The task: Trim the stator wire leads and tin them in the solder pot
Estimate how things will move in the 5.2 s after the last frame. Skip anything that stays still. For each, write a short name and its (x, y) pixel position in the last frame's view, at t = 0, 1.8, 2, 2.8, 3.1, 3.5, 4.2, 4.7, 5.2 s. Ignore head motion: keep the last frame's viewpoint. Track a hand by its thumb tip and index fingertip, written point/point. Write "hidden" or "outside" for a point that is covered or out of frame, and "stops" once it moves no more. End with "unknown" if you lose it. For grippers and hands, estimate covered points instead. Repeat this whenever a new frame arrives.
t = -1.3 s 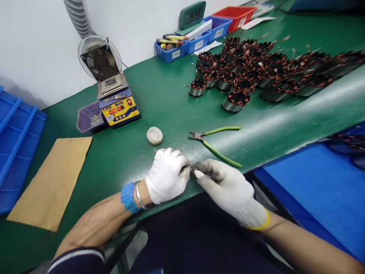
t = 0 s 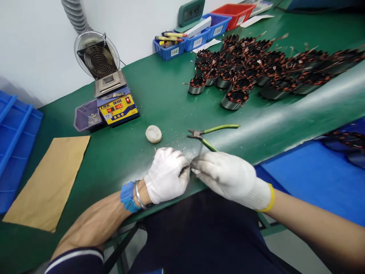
copper-wound stator: (184, 170) hidden (178, 164) (185, 169) (185, 168) (184, 169) stops
left hand: (187, 167)/(185, 170) (183, 164)/(182, 168) (178, 160)/(180, 155) (186, 166)/(187, 168) stops
right hand: (196, 169)/(191, 171) (219, 160)/(219, 164) (189, 184)/(189, 169) (198, 166)/(194, 170) (195, 167)/(194, 170) (198, 170)/(191, 166) (198, 174)/(193, 169) (198, 182)/(192, 178) (193, 166)/(191, 173)

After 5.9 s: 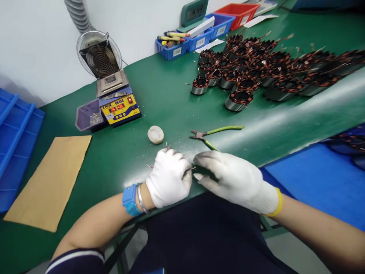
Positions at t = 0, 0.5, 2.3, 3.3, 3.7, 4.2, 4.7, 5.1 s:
copper-wound stator: (186, 174) (187, 175) (181, 171) (183, 171) (182, 172) (180, 175) (180, 177) (179, 180)
green-handled cutting pliers: (211, 139) (211, 139) (220, 134) (212, 170) (208, 189) (210, 183) stops
left hand: (189, 169)/(189, 172) (190, 170)/(189, 174) (183, 164)/(184, 167) (183, 163)/(183, 168) (184, 163)/(183, 168) (185, 169)/(184, 174) (186, 172)/(185, 176) (184, 176)/(185, 181)
right hand: (198, 171)/(193, 168) (199, 171)/(193, 169) (227, 140)/(222, 122) unknown

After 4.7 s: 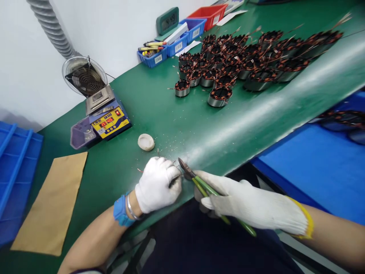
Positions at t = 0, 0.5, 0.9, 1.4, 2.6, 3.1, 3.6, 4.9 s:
copper-wound stator: (173, 182) (172, 185) (159, 165) (166, 166) (165, 176) (168, 172) (167, 172) (173, 170)
green-handled cutting pliers: (201, 185) (201, 183) (200, 173) (197, 172) (200, 172) (194, 172) (192, 171) (198, 140)
left hand: (177, 175)/(178, 180) (176, 180)/(178, 185) (163, 161)/(161, 158) (167, 162)/(170, 167) (165, 177)/(164, 167) (168, 165)/(170, 166) (170, 166)/(172, 168) (176, 165)/(175, 168)
right hand: (198, 202)/(183, 180) (196, 196)/(186, 179) (197, 193)/(187, 179) (196, 191)/(186, 179) (198, 188)/(189, 177) (192, 189)/(186, 180) (190, 186)/(185, 179) (193, 158)/(193, 163)

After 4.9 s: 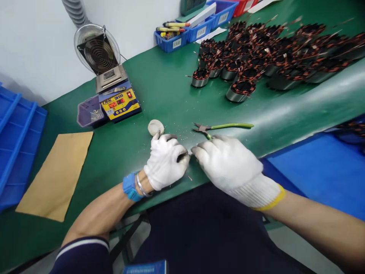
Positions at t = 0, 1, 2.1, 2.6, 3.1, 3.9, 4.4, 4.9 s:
copper-wound stator: (181, 158) hidden (200, 161) (202, 151) (204, 141) (173, 120) (174, 124) (175, 129)
left hand: (185, 154)/(184, 157) (184, 166)/(176, 157) (189, 173)/(193, 138) (186, 153)/(177, 158) (171, 141)/(159, 137) (162, 136)/(156, 119) stops
right hand: (204, 149)/(203, 154) (223, 169)/(222, 172) (202, 165)/(200, 140) unknown

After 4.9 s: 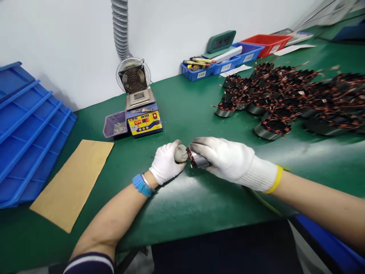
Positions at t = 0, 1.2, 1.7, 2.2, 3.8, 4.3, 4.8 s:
copper-wound stator: (198, 157) (205, 149) (203, 150) (219, 153) hidden hidden (135, 69)
left hand: (183, 162)/(179, 142) (179, 157)/(177, 142) (181, 156)/(179, 141) (182, 157)/(180, 142) (197, 165)/(176, 139) (191, 154)/(178, 137) (191, 154)/(179, 139)
right hand: (204, 160)/(189, 146) (199, 155)/(207, 139) (197, 156)/(205, 142) (221, 155)/(206, 137) unknown

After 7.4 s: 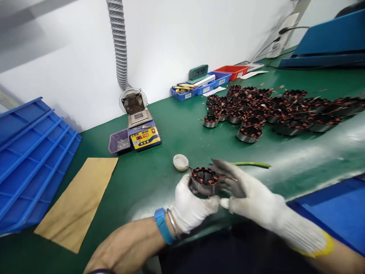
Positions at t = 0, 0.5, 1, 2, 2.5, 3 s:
copper-wound stator: (204, 183) (207, 160) (202, 159) (200, 158) (189, 130) (141, 105)
left hand: (223, 196)/(207, 175) (204, 182)/(175, 154) (186, 168)/(180, 155) (185, 172)/(180, 153) (190, 175)/(179, 151) (196, 173)/(179, 150)
right hand: (215, 195)/(211, 158) (202, 166)/(205, 160) (199, 165)/(199, 159) (207, 169)/(195, 158) (186, 136)/(185, 133) (135, 105)/(145, 109)

